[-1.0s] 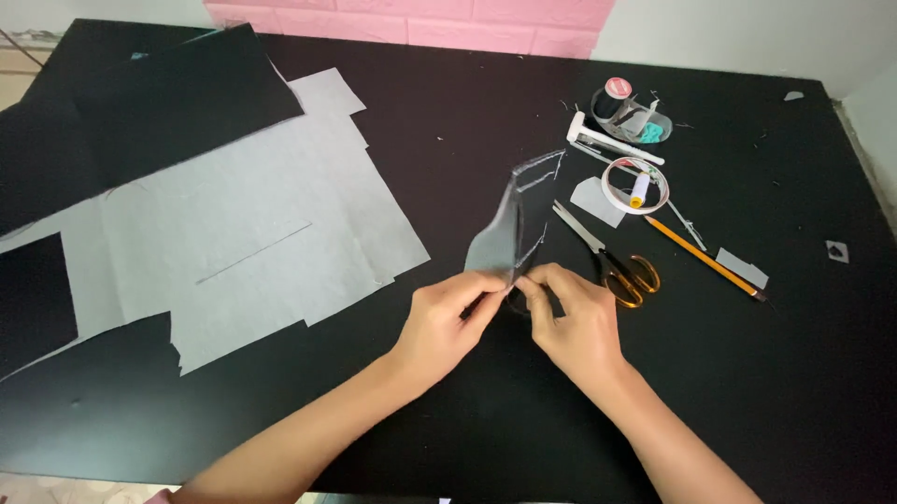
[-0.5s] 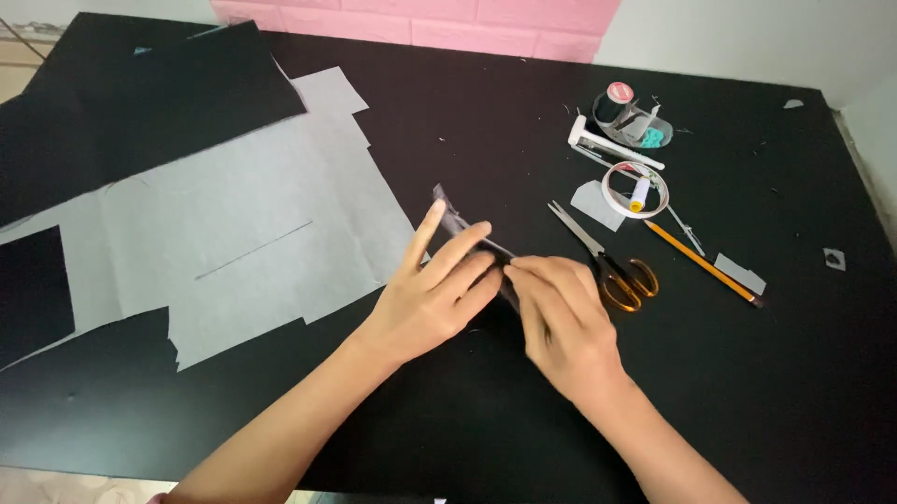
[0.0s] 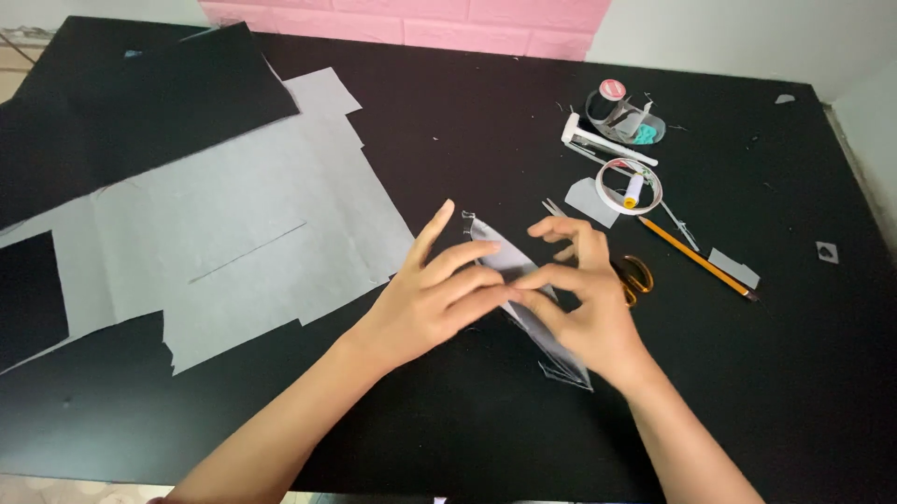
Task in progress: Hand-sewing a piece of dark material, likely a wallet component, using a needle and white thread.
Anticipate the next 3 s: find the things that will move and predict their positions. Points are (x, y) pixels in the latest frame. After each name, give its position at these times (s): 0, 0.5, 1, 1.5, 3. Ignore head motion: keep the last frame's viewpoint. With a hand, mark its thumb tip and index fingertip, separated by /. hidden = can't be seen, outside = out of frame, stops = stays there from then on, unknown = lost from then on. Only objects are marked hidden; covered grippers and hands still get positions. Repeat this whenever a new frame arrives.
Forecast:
dark stitched wallet piece: (524, 305) (519, 308) (511, 339) (501, 358) (513, 386)
needle with white thread: hidden (606, 244) (564, 292) hidden hidden
left hand: (503, 292)/(506, 295) (484, 304)/(474, 308) (490, 307)/(491, 315) (494, 305)/(479, 310) (511, 324)/(486, 330)
right hand: (512, 291)/(514, 292) (673, 194)/(662, 202) (564, 263)/(537, 239) (501, 315)/(496, 323) (496, 356)/(480, 356)

